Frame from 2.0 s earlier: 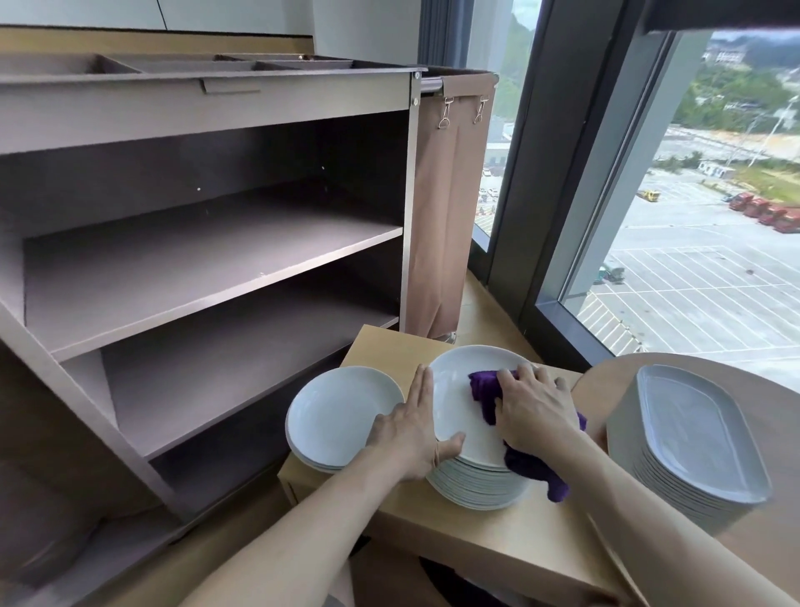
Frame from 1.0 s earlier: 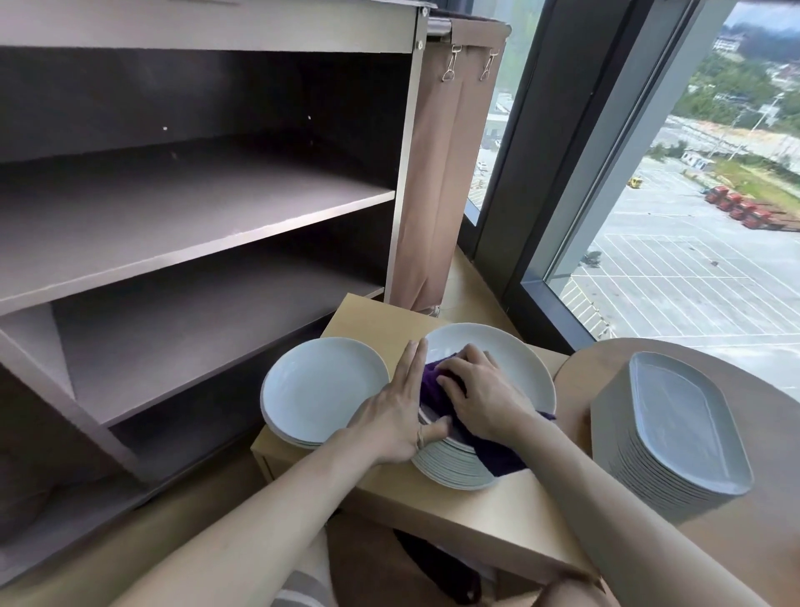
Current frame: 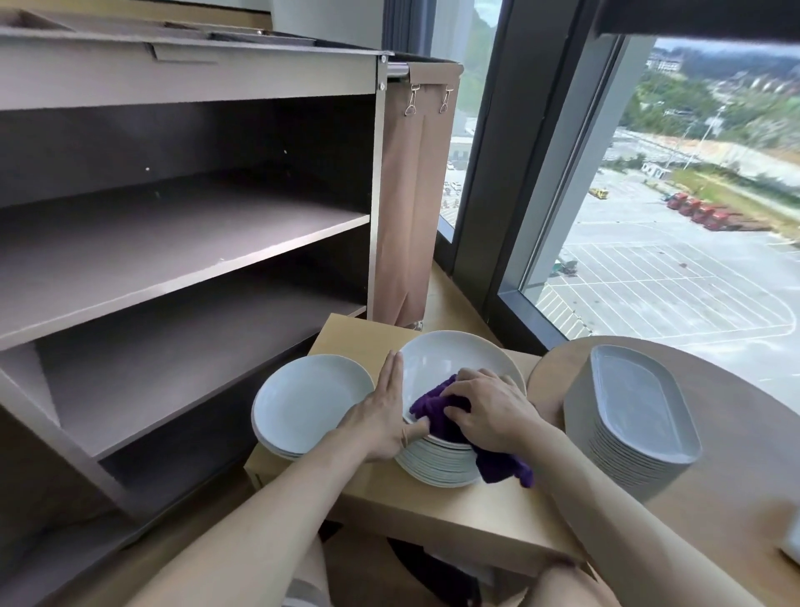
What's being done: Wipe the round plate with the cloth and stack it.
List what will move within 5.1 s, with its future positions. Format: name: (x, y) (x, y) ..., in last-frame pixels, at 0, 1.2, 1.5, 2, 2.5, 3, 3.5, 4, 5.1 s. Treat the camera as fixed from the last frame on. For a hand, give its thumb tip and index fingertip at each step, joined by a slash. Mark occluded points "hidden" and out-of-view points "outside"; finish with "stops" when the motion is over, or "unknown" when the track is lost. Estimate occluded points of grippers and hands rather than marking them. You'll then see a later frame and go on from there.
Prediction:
purple cloth: (455, 423) (467, 395) (443, 422) (436, 409) (448, 381) (456, 413) (441, 417) (436, 418) (447, 395)
left hand: (431, 420)/(399, 350) (430, 415)/(398, 351) (434, 414)/(399, 350) (425, 407)/(400, 350) (420, 405)/(396, 351) (427, 404)/(395, 349) (432, 408)/(397, 349) stops
right hand: (444, 399)/(436, 395) (457, 372)/(460, 368) (434, 405)/(435, 397) (418, 378)/(422, 369) (444, 356)/(452, 354) (448, 397)/(444, 382) (435, 400)/(414, 379) (433, 404)/(411, 382) (436, 394)/(428, 361)

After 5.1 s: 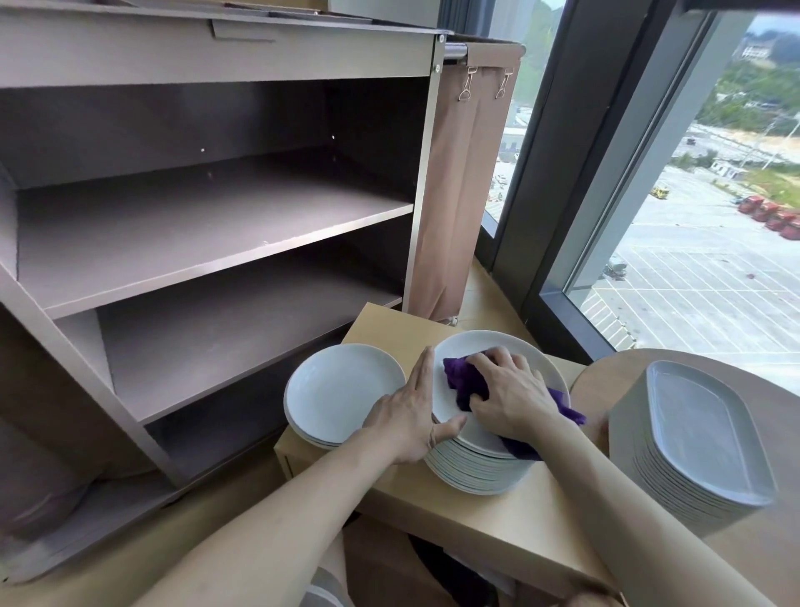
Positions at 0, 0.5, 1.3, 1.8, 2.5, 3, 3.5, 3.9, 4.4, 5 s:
purple cloth: (482, 398) (473, 410) (477, 399) (480, 396) (505, 402) (503, 401) (493, 402) (476, 398) (470, 408) (477, 411)
round white plate: (498, 393) (498, 393) (498, 393) (498, 393) (495, 393) (493, 392) (467, 392) (385, 374) (334, 386) (340, 398)
left hand: (466, 414)/(430, 344) (464, 415)/(437, 344) (463, 435)/(440, 381) (461, 436)/(430, 388) (459, 430)/(416, 395) (459, 436)/(425, 388) (437, 428)/(404, 393) (353, 414)/(325, 386) (311, 427)/(283, 416) (328, 446)/(300, 437)
right hand: (471, 397)/(465, 360) (460, 411)/(464, 375) (474, 402)/(477, 379) (485, 401)/(484, 368) (506, 409)/(508, 368) (506, 413)/(505, 371) (495, 411)/(491, 365) (475, 404)/(473, 363) (469, 410)/(467, 372) (472, 415)/(472, 374)

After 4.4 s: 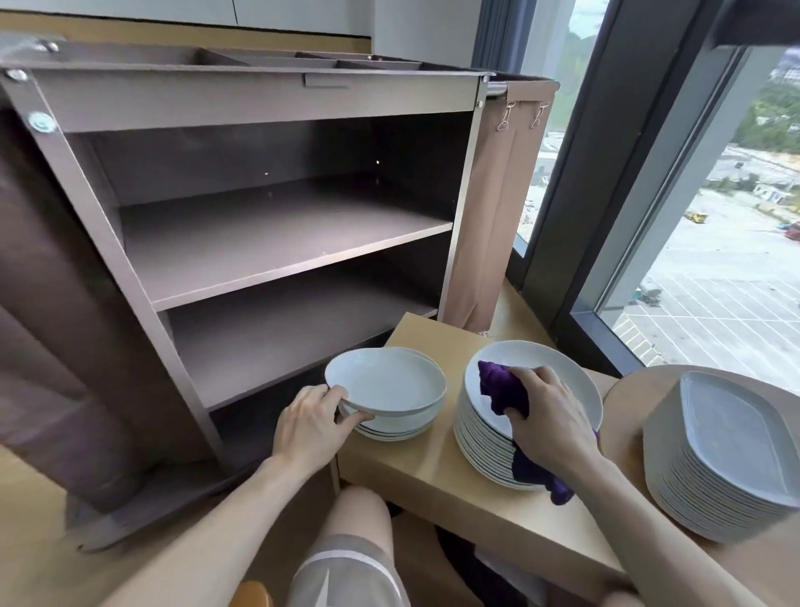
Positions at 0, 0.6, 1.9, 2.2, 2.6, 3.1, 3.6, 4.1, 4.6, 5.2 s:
purple cloth: (510, 403) (516, 406) (515, 424) (501, 407) (524, 379) (547, 419) (506, 415) (523, 379) (533, 425) (503, 405)
left hand: (365, 414)/(340, 404) (378, 434)/(351, 425) (481, 402)/(475, 354) (483, 403)/(474, 352) (486, 406)/(474, 355) (488, 408)/(476, 356) (524, 446)/(476, 355) (523, 446)/(476, 356) (524, 447)/(477, 354) (521, 446)/(482, 350)
right hand: (508, 404)/(507, 371) (512, 409)/(511, 372) (520, 412)/(508, 384) (500, 394)/(487, 372) (527, 377)/(524, 357) (555, 411)/(529, 388) (511, 413)/(489, 388) (521, 382)/(517, 359) (539, 421)/(515, 394) (488, 396)/(489, 372)

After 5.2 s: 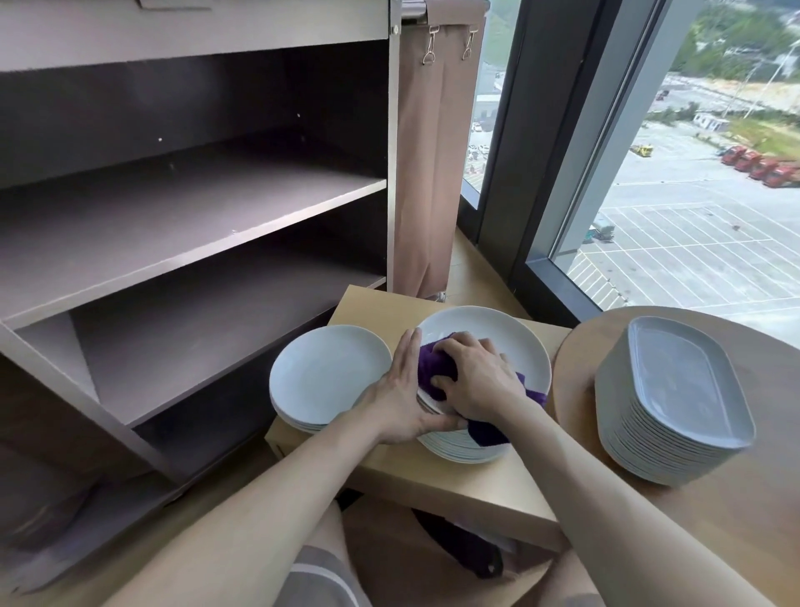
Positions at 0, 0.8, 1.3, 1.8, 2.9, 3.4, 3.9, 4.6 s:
purple cloth: (450, 380) (490, 395) (451, 394) (458, 352) (460, 405) (463, 375) (468, 394) (481, 378)
left hand: (468, 426)/(421, 325) (470, 426)/(422, 325) (467, 427)/(413, 322) (471, 425)/(413, 325) (468, 425)/(416, 326) (467, 423)/(412, 327) (469, 421)/(413, 328) (449, 423)/(433, 377)
right hand: (433, 374)/(433, 346) (476, 380)/(479, 355) (430, 373)/(436, 359) (442, 335)/(453, 328) (435, 381)/(440, 362) (445, 348)/(466, 342) (460, 392)/(468, 363) (475, 372)/(484, 350)

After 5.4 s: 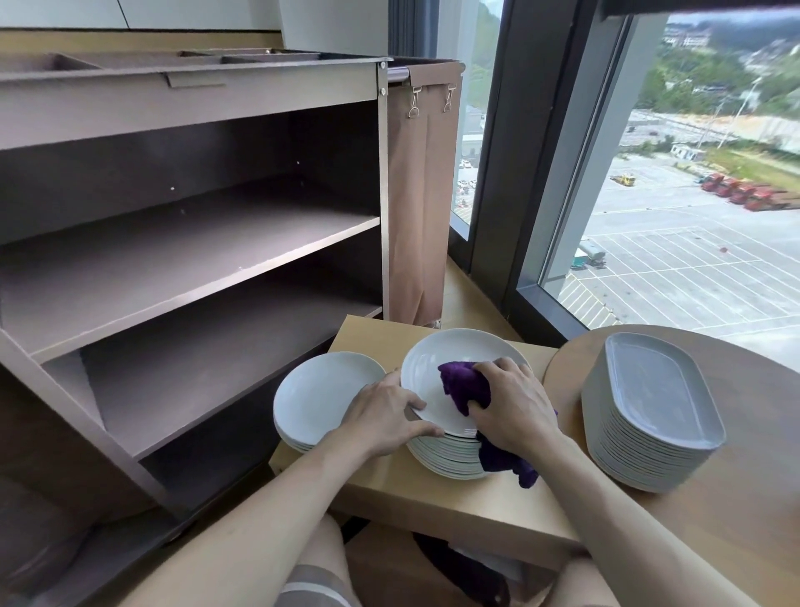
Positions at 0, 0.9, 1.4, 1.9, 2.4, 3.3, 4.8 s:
purple cloth: (472, 400) (466, 405) (467, 405) (464, 402) (457, 385) (449, 395) (449, 410)
round white plate: (468, 382) (467, 383) (466, 383) (466, 381) (449, 373) (314, 395) (330, 391)
left hand: (444, 431)/(424, 405) (432, 389)/(392, 377) (422, 391)/(385, 373) (415, 384)/(393, 386) (393, 360)/(391, 361) (261, 427)/(258, 424) (418, 402)/(410, 357)
right hand: (468, 398)/(471, 367) (463, 396)/(468, 373) (467, 395)/(470, 375) (464, 395)/(466, 374) (459, 387)/(461, 362) (444, 392)/(447, 368) (450, 413)/(439, 375)

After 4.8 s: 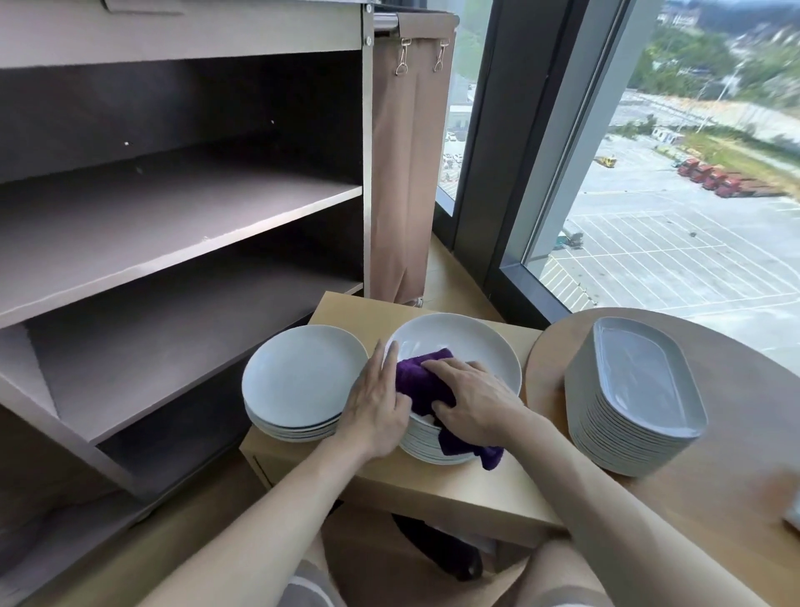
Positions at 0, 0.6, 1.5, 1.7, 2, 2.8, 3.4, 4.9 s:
purple cloth: (432, 395) (459, 362) (433, 399) (458, 402) (466, 373) (426, 386) (470, 377) (467, 378)
right hand: (434, 399)/(423, 359) (460, 361)/(452, 324) (443, 401)/(411, 376) (463, 395)/(441, 377) (458, 371)/(459, 350) (428, 393)/(403, 365) (471, 380)/(457, 358) (457, 372)/(461, 349)

